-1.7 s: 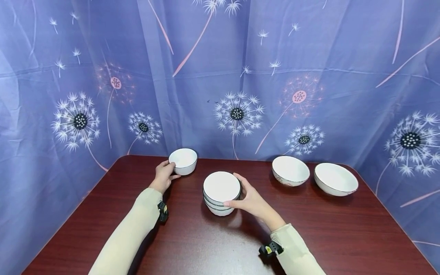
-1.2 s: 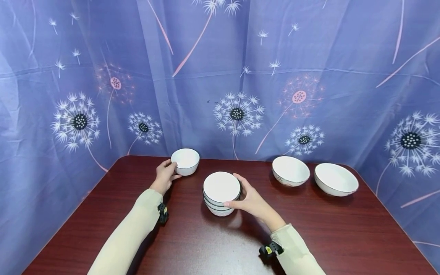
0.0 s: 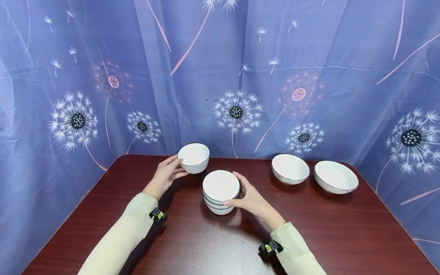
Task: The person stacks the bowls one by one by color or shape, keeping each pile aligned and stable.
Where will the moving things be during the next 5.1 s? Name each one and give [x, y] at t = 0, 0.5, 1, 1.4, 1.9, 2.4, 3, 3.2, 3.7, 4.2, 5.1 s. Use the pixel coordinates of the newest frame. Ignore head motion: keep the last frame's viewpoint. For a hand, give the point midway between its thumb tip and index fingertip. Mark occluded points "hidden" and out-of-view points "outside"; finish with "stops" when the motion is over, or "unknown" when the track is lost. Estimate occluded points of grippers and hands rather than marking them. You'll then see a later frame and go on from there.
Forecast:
small white bowl with dark rim: [194, 157] [195, 157] [202, 158] [207, 161] [215, 166] [220, 172] [224, 176] [224, 178] [225, 178] [223, 180] [221, 182]
left hand: [183, 158] [184, 157] [189, 157] [195, 159] [202, 162] [207, 165] [211, 169] [212, 170] [212, 170] [210, 172] [206, 174]

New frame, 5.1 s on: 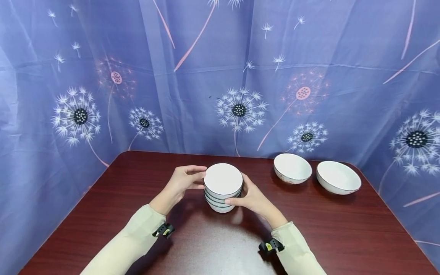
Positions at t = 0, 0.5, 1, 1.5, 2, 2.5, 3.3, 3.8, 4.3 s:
left hand: [208, 172] [204, 170] [206, 166] [212, 162] [231, 158] [259, 158] [283, 161] [282, 161] [279, 162]
right hand: [232, 184] [232, 184] [235, 182] [244, 177] [263, 168] [288, 167] [334, 169] [360, 171] [369, 177]

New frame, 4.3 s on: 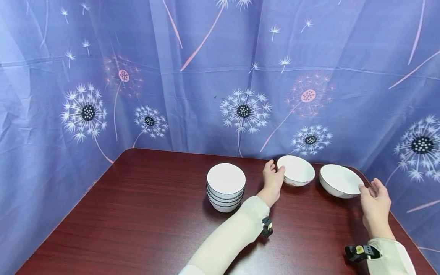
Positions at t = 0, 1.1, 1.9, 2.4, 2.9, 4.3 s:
wide white floral bowl: [296, 170] [296, 170] [295, 170] [294, 170] [293, 170] [295, 184]
left hand: [282, 163] [284, 171] [284, 172] [282, 172] [282, 173] [279, 185]
right hand: [372, 181] [364, 188] stops

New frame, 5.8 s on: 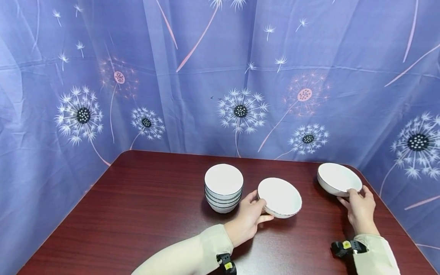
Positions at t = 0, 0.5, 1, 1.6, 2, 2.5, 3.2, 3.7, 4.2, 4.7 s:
wide white floral bowl: [340, 180] [339, 179] [339, 179] [339, 180] [339, 180] [340, 180] [339, 180] [334, 175] [325, 172] [317, 171]
right hand: [360, 188] [360, 188] [360, 188] [360, 189] [360, 188] [359, 187] [360, 188] [356, 182] [345, 173] [337, 171]

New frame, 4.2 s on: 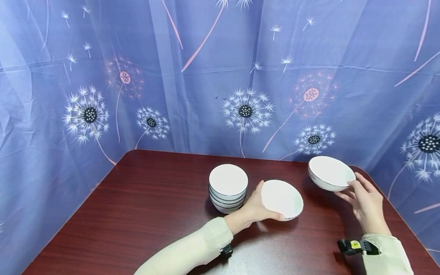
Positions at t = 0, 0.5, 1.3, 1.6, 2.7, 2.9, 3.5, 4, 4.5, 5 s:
wide white floral bowl: [282, 200] [283, 200] [282, 200] [282, 200] [280, 205] [281, 207] [281, 212] [283, 215] stops
wide white floral bowl: [331, 173] [324, 172] [314, 171] [309, 173] [292, 182] [290, 183] [285, 187] [282, 191] stops
right hand: [352, 175] [344, 173] [335, 172] [331, 172] [313, 176] [311, 177] [306, 180] [304, 182] stops

